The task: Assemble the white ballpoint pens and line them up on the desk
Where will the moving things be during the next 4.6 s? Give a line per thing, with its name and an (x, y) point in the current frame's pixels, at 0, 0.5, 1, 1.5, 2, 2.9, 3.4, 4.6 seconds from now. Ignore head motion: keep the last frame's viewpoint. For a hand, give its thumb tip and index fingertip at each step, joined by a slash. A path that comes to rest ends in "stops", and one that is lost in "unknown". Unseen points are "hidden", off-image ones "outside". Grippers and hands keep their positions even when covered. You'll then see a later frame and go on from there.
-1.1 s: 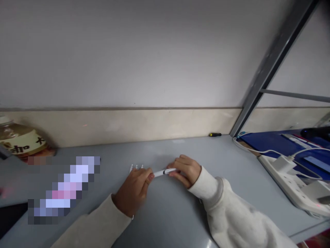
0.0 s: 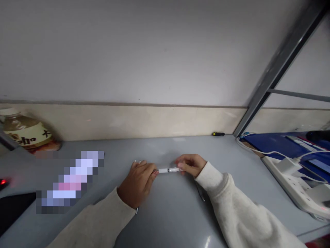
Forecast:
white ballpoint pen with gray grip: (160, 171) (162, 169) (166, 168) (167, 163) (165, 165) (163, 171) stops
left hand: (157, 170)/(155, 179) (159, 172)/(158, 177) (159, 173)/(164, 169) (154, 168)/(162, 165) (157, 170)/(163, 168) (159, 172)/(160, 177) (160, 173)/(161, 176) (159, 171)/(160, 175)
right hand: (174, 170)/(175, 166) (177, 171)/(179, 167) (182, 168)/(179, 167) (188, 161)/(184, 160) (181, 165)/(178, 164) (174, 171)/(173, 169) (174, 168)/(176, 173) (173, 172)/(175, 167)

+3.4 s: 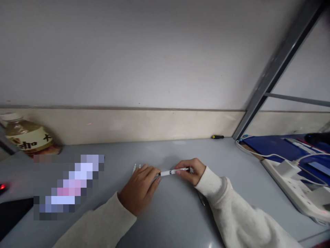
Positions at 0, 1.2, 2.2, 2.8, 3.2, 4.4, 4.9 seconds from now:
white ballpoint pen with gray grip: (163, 174) (162, 173) (161, 174) (162, 174) (191, 174) (191, 177) (194, 185)
left hand: (160, 177)/(161, 180) (158, 175)/(160, 179) (157, 174)/(155, 184) (158, 176)/(157, 184) (159, 177)/(158, 177) (146, 171)/(145, 175) (146, 172)/(144, 178)
right hand: (174, 172)/(176, 177) (173, 177)/(175, 170) (173, 177)/(170, 166) (175, 168)/(176, 170) (190, 150)/(187, 143) (182, 156)/(183, 153) (183, 169)/(182, 160)

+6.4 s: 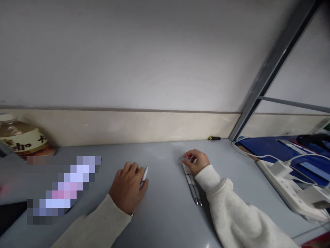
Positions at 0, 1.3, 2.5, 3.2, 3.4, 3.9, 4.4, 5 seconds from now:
white ballpoint pen with gray grip: (142, 183) (157, 174) (155, 171) (156, 173) (156, 173) (156, 175) (157, 175) (160, 169)
left hand: (144, 177)/(142, 181) (155, 175)/(153, 178) (153, 172)/(149, 181) (152, 173)/(151, 182) (152, 173)/(151, 182) (155, 176)/(154, 179) (156, 176)/(155, 180) (151, 172)/(157, 171)
right hand: (183, 161)/(183, 159) (174, 166)/(178, 182) (173, 167)/(172, 168) (174, 172)/(176, 167) (173, 164)/(177, 175) (174, 166)/(176, 175) (175, 174)/(177, 171) (182, 167)/(176, 163)

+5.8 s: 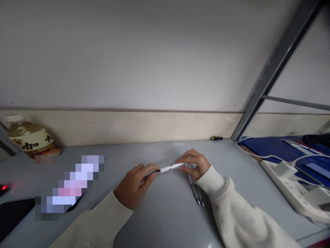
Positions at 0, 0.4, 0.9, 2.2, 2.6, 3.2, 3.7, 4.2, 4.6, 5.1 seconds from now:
white ballpoint pen with gray grip: (161, 170) (159, 175) (160, 175) (159, 174) (159, 175) (159, 178) (166, 178) (189, 171) stops
left hand: (156, 173)/(159, 172) (158, 176)/(158, 181) (158, 177)/(158, 181) (158, 176)/(156, 182) (158, 176)/(156, 184) (156, 175)/(154, 187) (163, 184)/(163, 184) (151, 172)/(150, 172) (142, 176)/(145, 172) (141, 176)/(145, 172)
right hand: (177, 168)/(175, 163) (175, 173)/(174, 171) (175, 168)/(180, 177) (173, 176)/(174, 171) (173, 174)/(175, 174) (174, 176)/(181, 187) (178, 168)/(179, 169) (186, 153)/(183, 144) (186, 153)/(184, 145) (183, 156)/(182, 149)

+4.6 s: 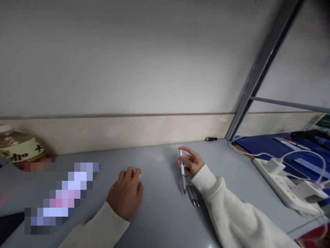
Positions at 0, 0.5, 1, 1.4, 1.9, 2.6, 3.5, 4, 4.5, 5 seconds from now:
white ballpoint pen with gray grip: (183, 173) (182, 176) (183, 175) (181, 187) (183, 186) (185, 189) stops
white ballpoint pen with gray grip: (139, 178) (139, 178) (139, 178) hidden hidden hidden (144, 191) (153, 191) (155, 182) (153, 180)
left hand: (137, 181)/(141, 177) (136, 181)/(140, 177) (137, 180)/(140, 178) (139, 180)/(142, 184) (139, 181)/(142, 183) (138, 182)/(142, 180) (145, 188)/(148, 189) (159, 188)/(161, 191) (154, 181)/(149, 190) (152, 180)/(148, 193)
right hand: (180, 156)/(178, 148) (177, 160)/(177, 152) (179, 158)/(180, 146) (172, 171)/(172, 163) (177, 174)/(177, 163) (179, 166)/(178, 158) (178, 169)/(174, 164) (162, 185)/(163, 186) (170, 172)/(174, 183) (170, 172)/(168, 172)

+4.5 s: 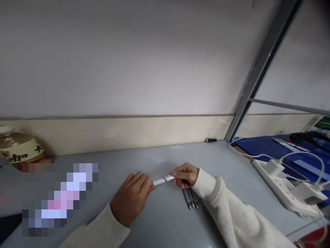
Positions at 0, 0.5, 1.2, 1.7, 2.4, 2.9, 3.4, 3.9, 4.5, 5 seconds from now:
white ballpoint pen with gray grip: (154, 183) (152, 181) (155, 183) (155, 182) (156, 181) (160, 177) (160, 175) (161, 174) (160, 175) (159, 177)
left hand: (154, 182)/(148, 192) (151, 181)/(147, 194) (152, 183)/(149, 194) (154, 183)/(150, 193) (154, 182)/(151, 193) (151, 181)/(159, 179) (148, 177)/(154, 180) (148, 177)/(154, 179) (148, 178)/(154, 177) (152, 180)/(157, 181)
right hand: (170, 173)/(173, 184) (169, 173)/(168, 173) (171, 183)/(170, 173) (170, 183)/(170, 174) (171, 179)/(171, 178) (175, 171)/(171, 171) (179, 171)/(174, 169) (179, 171)/(174, 169) (178, 171)/(173, 168) (173, 175)/(169, 172)

